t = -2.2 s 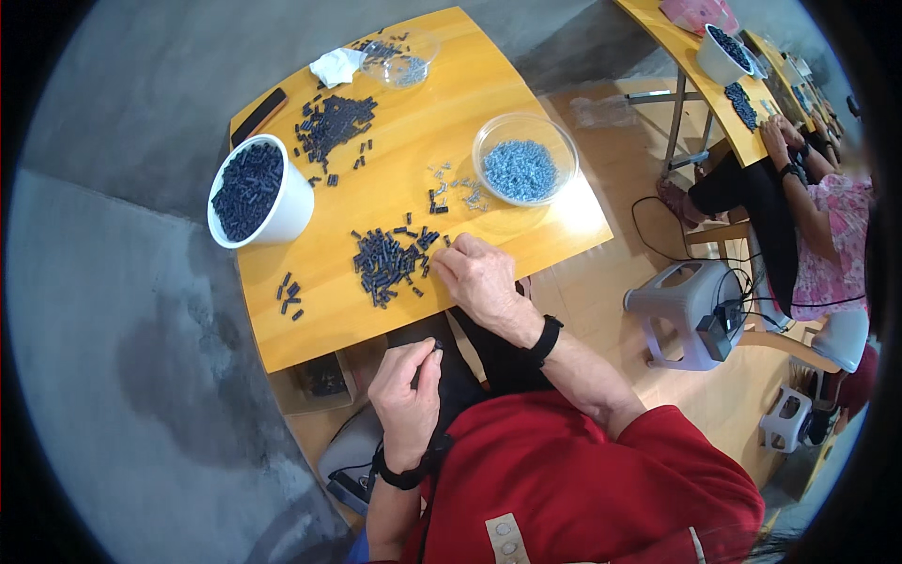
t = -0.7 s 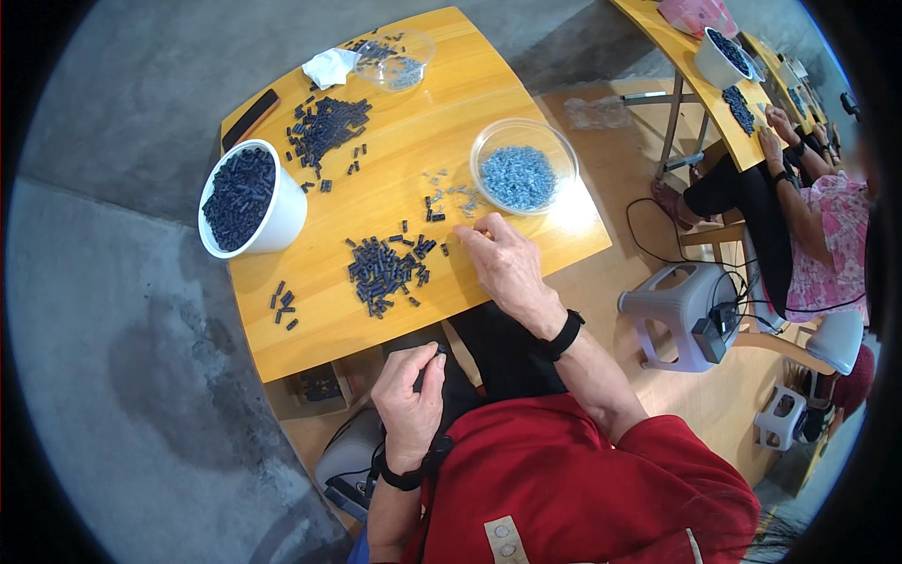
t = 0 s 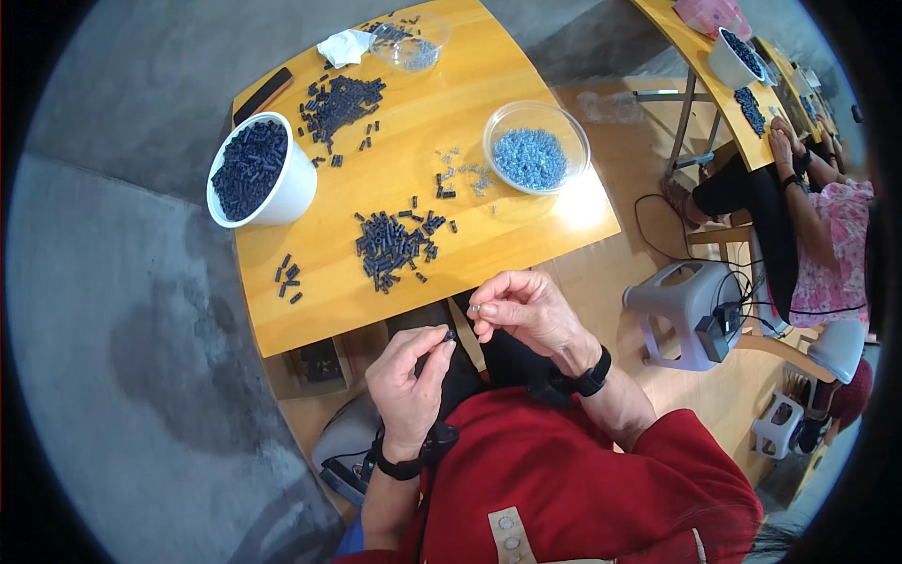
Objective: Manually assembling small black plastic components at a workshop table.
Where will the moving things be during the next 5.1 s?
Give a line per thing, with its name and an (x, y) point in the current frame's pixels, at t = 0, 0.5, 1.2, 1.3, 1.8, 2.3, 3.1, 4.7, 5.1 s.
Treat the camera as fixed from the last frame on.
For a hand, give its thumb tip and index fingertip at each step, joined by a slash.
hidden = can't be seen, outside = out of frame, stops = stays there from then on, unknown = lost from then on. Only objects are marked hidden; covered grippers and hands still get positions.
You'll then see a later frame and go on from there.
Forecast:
small black plastic sleeve: (448, 336) (453, 347) (445, 351) (433, 346) (417, 338) (433, 348) (450, 355) (464, 355) hidden
small black plastic plug: (420, 276) (420, 276) (420, 276) (420, 276) (421, 277) (461, 335) (462, 354) (471, 353) hidden
tiny metal spring: (475, 307) (460, 345) (451, 349) hidden hidden hidden hidden hidden hidden
left hand: (443, 343)/(442, 329) (445, 355)/(444, 340) (444, 357)/(441, 345) (435, 353)/(432, 341) (418, 345)/(414, 334) (430, 352)/(429, 341) (445, 361)/(443, 347) (454, 360)/(453, 349) (463, 370)/(465, 358)
right hand: (488, 307)/(477, 301) (468, 340)/(464, 339) (455, 342)/(459, 337) (447, 313)/(452, 311) (428, 287)/(432, 279) (474, 329)/(465, 326) (474, 353)/(468, 349) (480, 324)/(450, 345) (474, 374)/(443, 369)

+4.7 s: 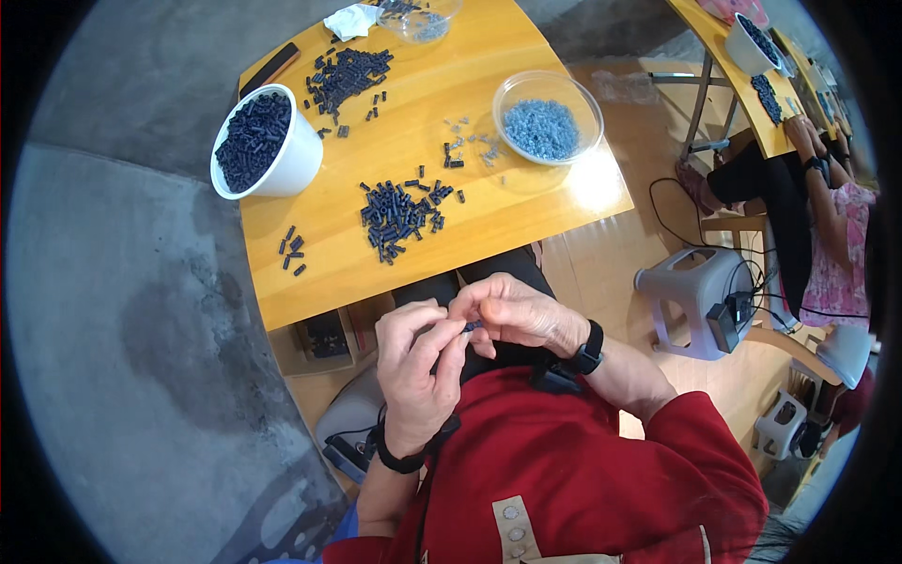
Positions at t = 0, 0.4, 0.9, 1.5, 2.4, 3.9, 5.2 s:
small black plastic sleeve: (467, 327) hidden hidden hidden (298, 275) stops
small black plastic plug: (474, 326) hidden hidden hidden (303, 271) stops
left hand: (457, 333)/(456, 321) (467, 344)/(468, 331) (464, 336)/(456, 325) (296, 275)/(291, 269) (333, 300)/(329, 291) (456, 306)/(448, 292) (438, 322)/(435, 308)
right hand: (485, 295)/(453, 317) (478, 348)/(446, 343) (457, 337)/(438, 334) (466, 251)/(467, 257) (465, 206)/(456, 195) (460, 287)/(451, 296) (484, 277)/(471, 274)

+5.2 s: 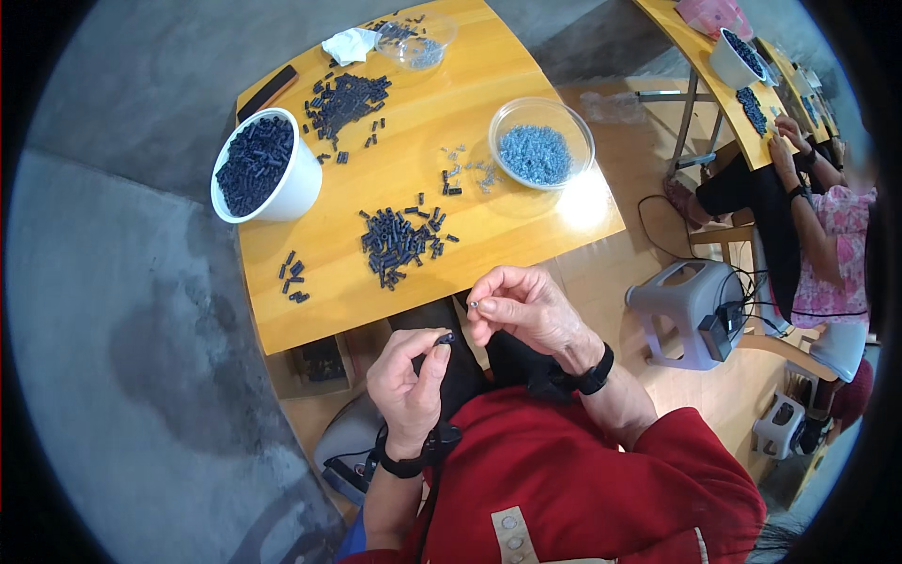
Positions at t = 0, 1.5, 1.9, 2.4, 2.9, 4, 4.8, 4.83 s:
small black plastic sleeve: (447, 338) (456, 348) (459, 352) (434, 329) (439, 334) (452, 350) stops
small black plastic plug: (452, 238) (452, 238) (452, 238) (448, 236) hidden (467, 346) stops
tiny metal spring: (474, 305) (464, 345) hidden hidden hidden hidden hidden hidden
left hand: (442, 345)/(438, 332) (447, 351)/(445, 343) (459, 356)/(456, 348) (431, 336)/(430, 327) (436, 340)/(435, 332) (451, 356)/(446, 347) stops
right hand: (485, 301)/(472, 298) (471, 346)/(469, 336) (471, 346)/(470, 345) (462, 246)/(457, 238) (477, 273)/(464, 264) (481, 345)/(466, 337) (474, 348)/(460, 346) (474, 344)/(459, 344)

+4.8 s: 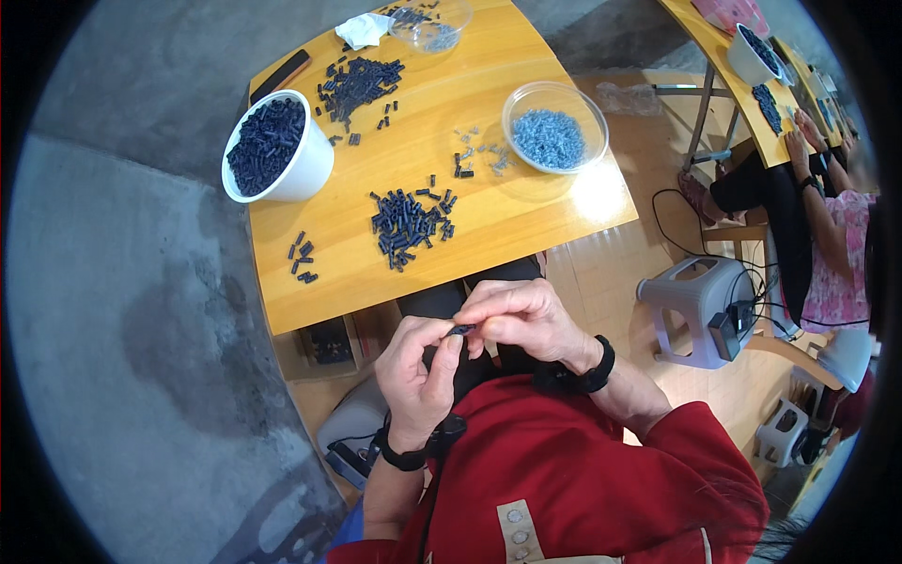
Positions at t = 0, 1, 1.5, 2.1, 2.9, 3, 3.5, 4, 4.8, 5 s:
small black plastic sleeve: (458, 330) hidden hidden hidden (308, 278) stops
small black plastic plug: (467, 329) hidden hidden hidden (314, 275) stops
left hand: (459, 338)/(453, 328) (475, 341)/(473, 323) (468, 340)/(463, 327) (302, 281)/(295, 273) (310, 291)/(303, 282) (329, 299)/(323, 289) (402, 317)/(395, 305) (402, 319)/(396, 308) (415, 273)/(399, 264) (416, 270)/(400, 259)
right hand: (480, 325)/(464, 325) (481, 331)/(459, 337) (461, 336)/(442, 341) (479, 255)/(475, 265) (517, 201)/(508, 172) (517, 206)/(507, 179) (506, 218)/(505, 214) (522, 232)/(523, 226) (477, 289)/(477, 280) (479, 288)/(479, 278)

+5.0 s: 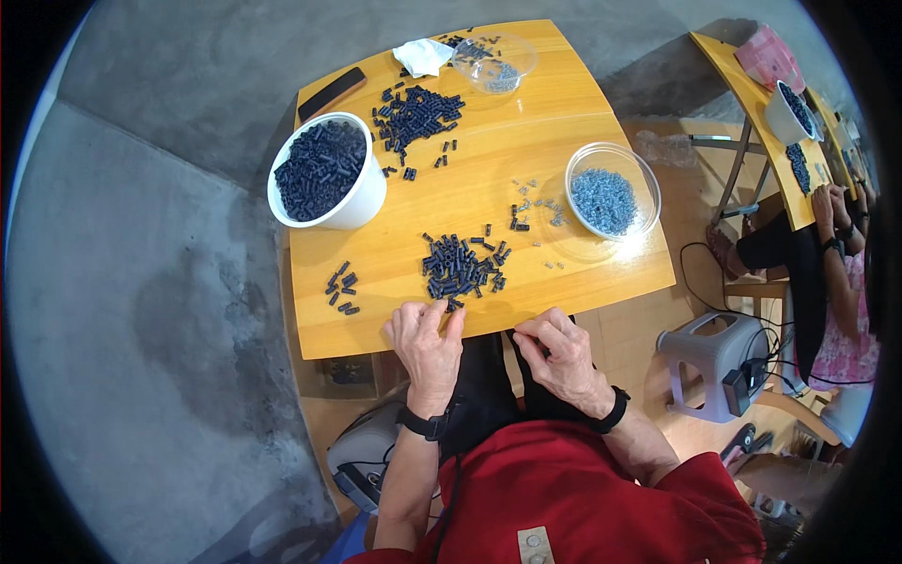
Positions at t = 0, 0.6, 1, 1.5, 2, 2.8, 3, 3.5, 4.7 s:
small black plastic sleeve: (451, 307) (450, 303) (481, 359) (503, 361) (494, 352) (510, 380) (513, 383) (517, 379) (488, 370)
tiny metal spring: (560, 265) (560, 265) (560, 265) (560, 265) (558, 265) (564, 341) (561, 342) (530, 378) hidden
left hand: (460, 315)/(446, 304) (439, 311)/(438, 306) (476, 365)/(470, 355) (498, 367)/(496, 354) (488, 360)/(488, 348) (502, 385)/(503, 372) (505, 388)/(505, 375) (509, 384)/(508, 373) (486, 378)/(484, 365)
right hand: (520, 340)/(523, 331) (520, 342)/(522, 333) (501, 372)/(502, 356) (511, 364)/(514, 361) (566, 272)/(567, 267) (571, 341)/(565, 328) (570, 344)/(562, 335) (536, 382)/(534, 375) (503, 355)/(504, 349)

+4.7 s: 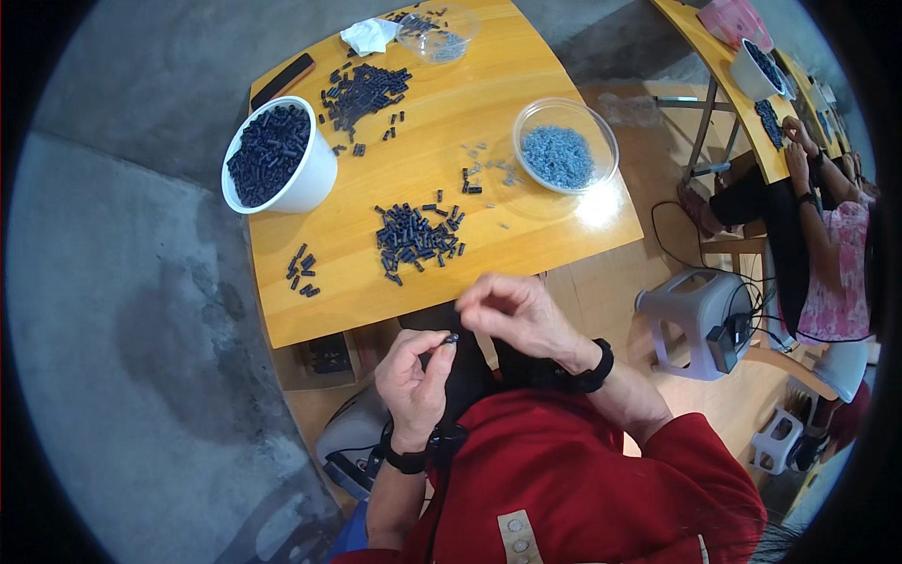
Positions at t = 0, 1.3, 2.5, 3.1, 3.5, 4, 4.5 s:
small black plastic sleeve: (451, 338) (471, 345) (474, 347) (484, 346) (495, 351) hidden hidden
small black plastic plug: (441, 261) (488, 342) (487, 347) (495, 343) (502, 351) hidden hidden
left hand: (452, 347)/(447, 334) (465, 355)/(459, 342) (468, 352)/(465, 342) (475, 352)/(475, 343) (484, 357)/(486, 345) (488, 362)/(485, 351) (307, 309)/(300, 303)
right hand: (465, 322)/(467, 315) (501, 342)/(486, 336) (502, 347)/(494, 342) (514, 336)/(492, 332) (514, 349)/(480, 355) (488, 367)/(483, 371) (486, 303)/(476, 311)

